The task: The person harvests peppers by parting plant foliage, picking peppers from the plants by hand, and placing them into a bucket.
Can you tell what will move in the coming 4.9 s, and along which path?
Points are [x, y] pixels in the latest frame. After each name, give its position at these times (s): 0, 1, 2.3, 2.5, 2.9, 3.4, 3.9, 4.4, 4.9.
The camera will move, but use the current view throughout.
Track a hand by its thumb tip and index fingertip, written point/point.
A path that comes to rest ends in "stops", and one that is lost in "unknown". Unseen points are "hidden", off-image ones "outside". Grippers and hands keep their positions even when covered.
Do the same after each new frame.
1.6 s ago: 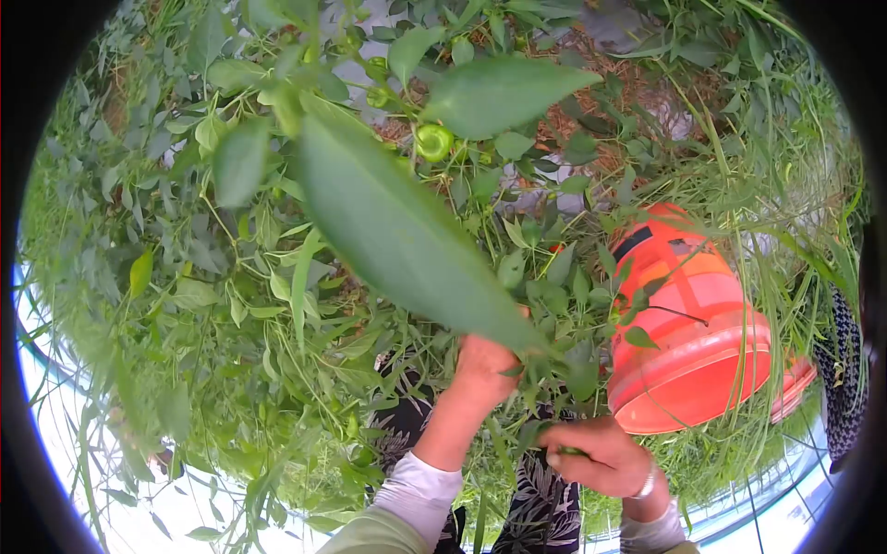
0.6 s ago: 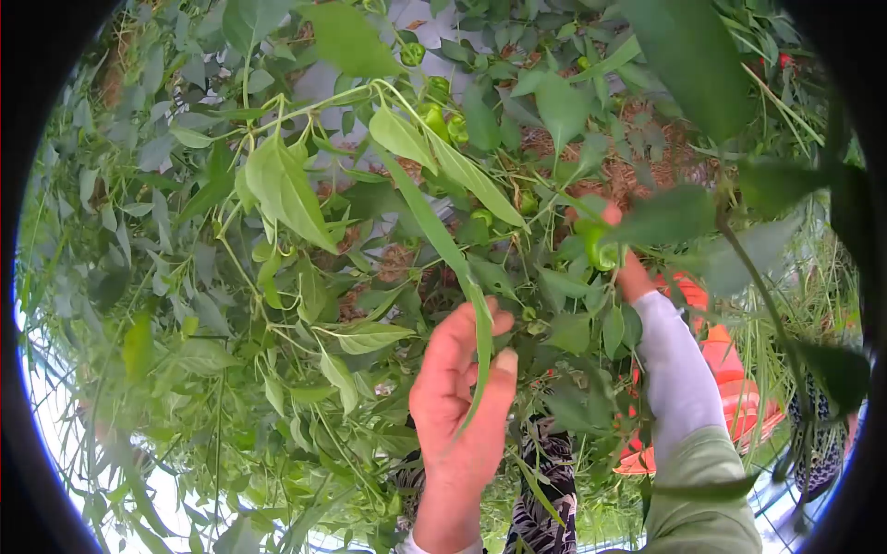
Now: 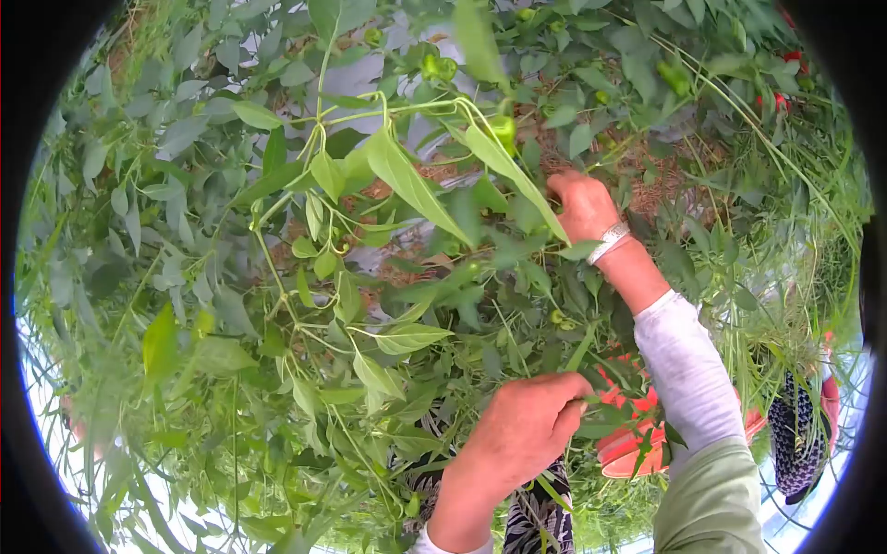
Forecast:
handful of green peppers: hidden hidden hidden [553, 244] [556, 262] [606, 308] [709, 454] hidden hidden
left hand: [579, 404]/[582, 391] [585, 398]/[591, 377] [480, 352]/[448, 306] [444, 343]/[405, 300] [595, 400]/[605, 359] [600, 409]/[605, 368] [616, 411]/[611, 345] [612, 415]/[605, 354] [585, 414]/[587, 365]
right hand: [545, 216]/[548, 193] [547, 237]/[540, 222] [501, 197]/[485, 166] [541, 267]/[521, 240] [542, 289]/[536, 264] [585, 326]/[598, 289] [687, 467]/[695, 439] [678, 483]/[679, 464] [505, 155]/[506, 139]

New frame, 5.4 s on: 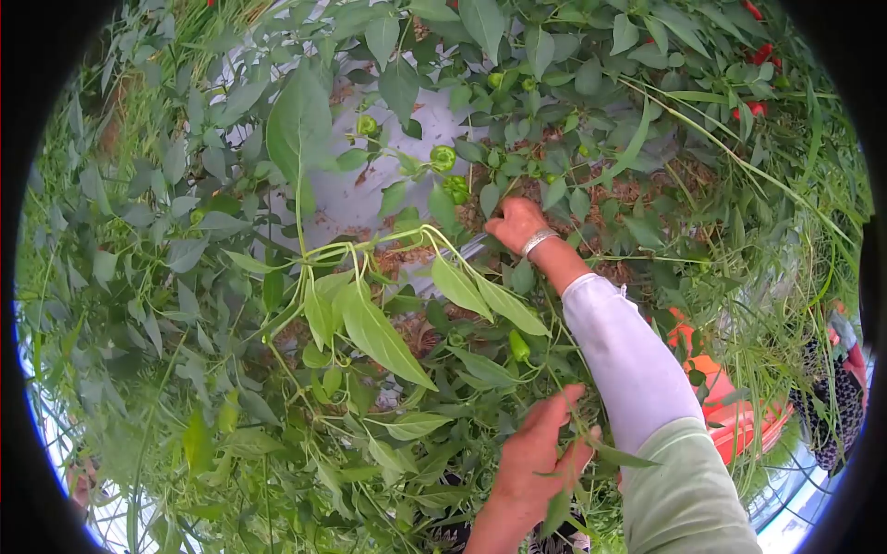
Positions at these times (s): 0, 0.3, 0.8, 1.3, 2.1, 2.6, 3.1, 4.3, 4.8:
leafy pepper branch: [443, 173] [443, 173] [460, 168] [702, 409] hidden hidden hidden hidden hidden
left hand: [593, 436]/[577, 388] [577, 425]/[556, 378] [568, 425]/[547, 382] [548, 483]/[508, 435] unknown
right hand: [493, 226]/[500, 218] [508, 206]/[506, 194] [463, 215]/[474, 230] [590, 452]/[595, 450] unknown

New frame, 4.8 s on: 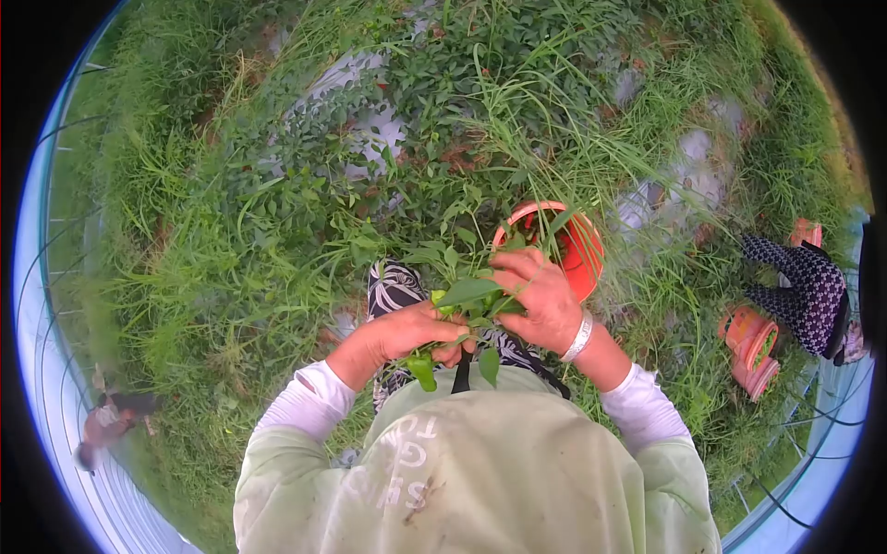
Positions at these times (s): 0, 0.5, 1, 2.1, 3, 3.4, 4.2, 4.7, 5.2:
orange plastic bucket: [554, 247] [554, 247] [554, 247] [554, 247] [554, 247] [554, 247] [532, 253] [600, 266] [696, 207]
leafy pepper branch: [457, 305] [460, 327] [469, 313] [443, 263] [458, 270] [384, 256] hidden hidden hidden
bunch of plump green peppers: [573, 321] [580, 322] hidden [543, 305] [492, 331] [534, 326] hidden hidden hidden
left hand: [465, 330]/[463, 345] [445, 365]/[437, 379] [460, 353]/[459, 368] [444, 267]/[458, 284] [454, 279]/[465, 286] [385, 262]/[394, 267] [352, 333]/[354, 337] [379, 317]/[380, 320] [413, 224]/[411, 230]
right hand: [511, 301]/[500, 270] [567, 336]/[560, 322] [533, 299]/[531, 282] [549, 295]/[524, 289] [481, 328]/[472, 327] [531, 304]/[518, 307] [567, 292]/[569, 291] [625, 311]/[623, 317] [706, 239]/[702, 240]

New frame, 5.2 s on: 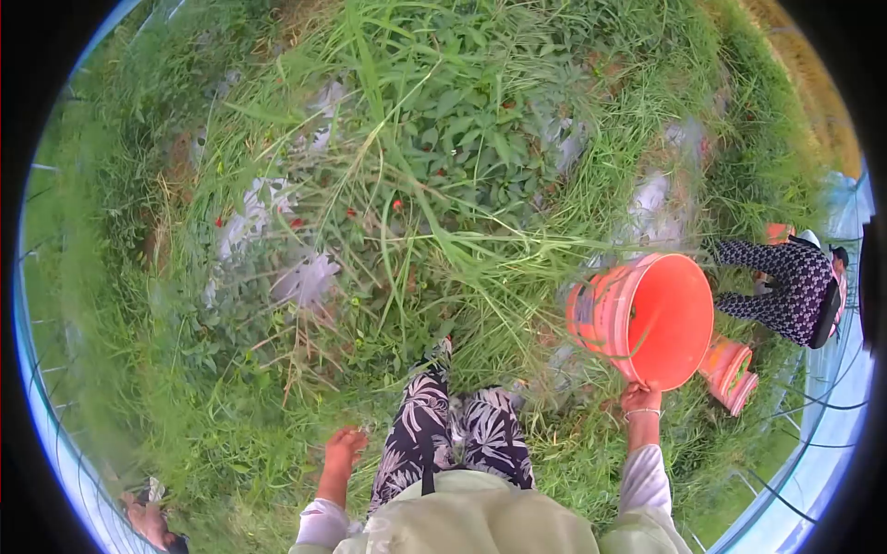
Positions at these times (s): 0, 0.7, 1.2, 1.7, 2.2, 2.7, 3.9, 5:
orange plastic bucket: [644, 321] [616, 220] [614, 228] stops
long grass stalk: hidden hidden [455, 215] [453, 239] [456, 244] [500, 278] hidden hidden
left hand: [352, 431]/[353, 426] [493, 359]/[492, 352] [418, 215]/[415, 213] [407, 221]/[410, 225] [417, 224]/[417, 226] [445, 307]/[449, 307] [467, 252]/[457, 238] [439, 257]/[429, 255]
right hand: [647, 378]/[642, 377] [608, 254]/[605, 257] [577, 246]/[579, 228] [467, 303]/[468, 302] [464, 311]/[466, 307] [530, 366]/[528, 352] [581, 364]/[575, 347] [484, 214]/[489, 200]

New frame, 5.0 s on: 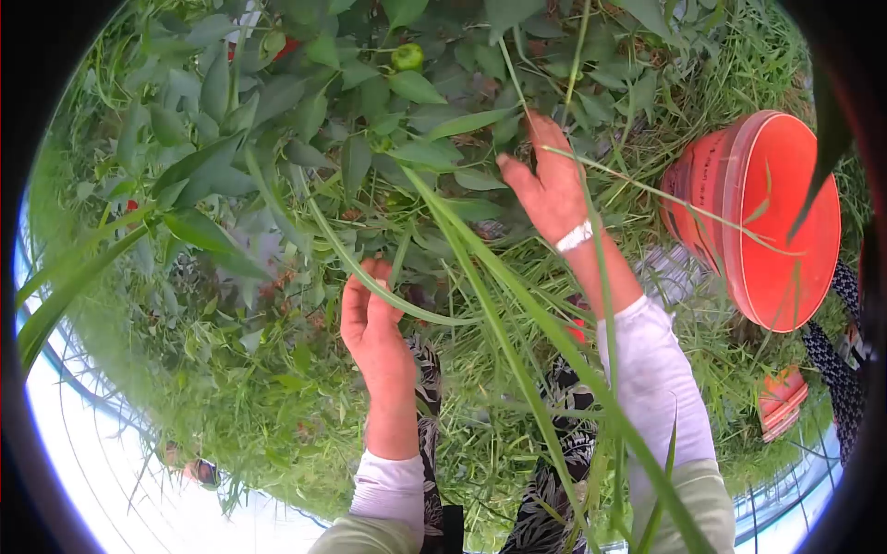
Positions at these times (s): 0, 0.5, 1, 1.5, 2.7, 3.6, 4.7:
left hand: [381, 285]/[369, 266] [314, 268]/[354, 236] [326, 258]/[352, 254] [357, 250]/[378, 240] [364, 258]/[377, 247] [342, 262]/[330, 240] [328, 315]/[314, 269]
right hand: [510, 159]/[528, 121] [327, 301]/[336, 232] [410, 331]/[396, 301] [438, 240]/[441, 217] [558, 243]/[547, 232] [606, 322]/[596, 310] [383, 365]/[363, 337]

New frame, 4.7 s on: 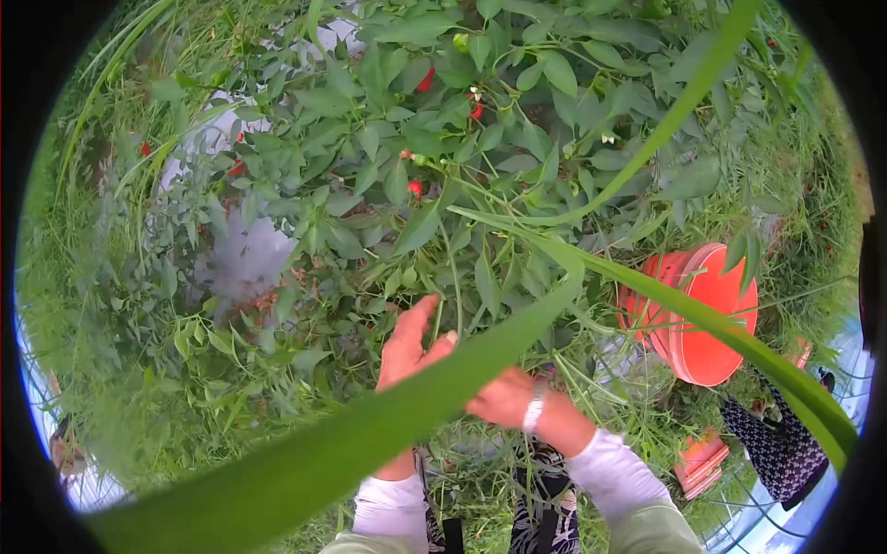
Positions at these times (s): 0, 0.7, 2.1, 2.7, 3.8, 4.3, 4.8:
handful of red and green peppers: hidden hidden [545, 250] [576, 218] [605, 301] [726, 341] hidden
left hand: [448, 337]/[433, 297] [464, 326]/[394, 262] [475, 345]/[466, 315] [479, 348]/[469, 318] [479, 339]/[473, 314] [454, 331]/[432, 301] [507, 374]/[503, 346]
right hand: [459, 388]/[445, 363] [457, 318]/[461, 306] [545, 220]/[533, 218] [593, 209]/[581, 212] [609, 269]/[588, 273] [740, 332]/[732, 328] [461, 317]/[454, 304]

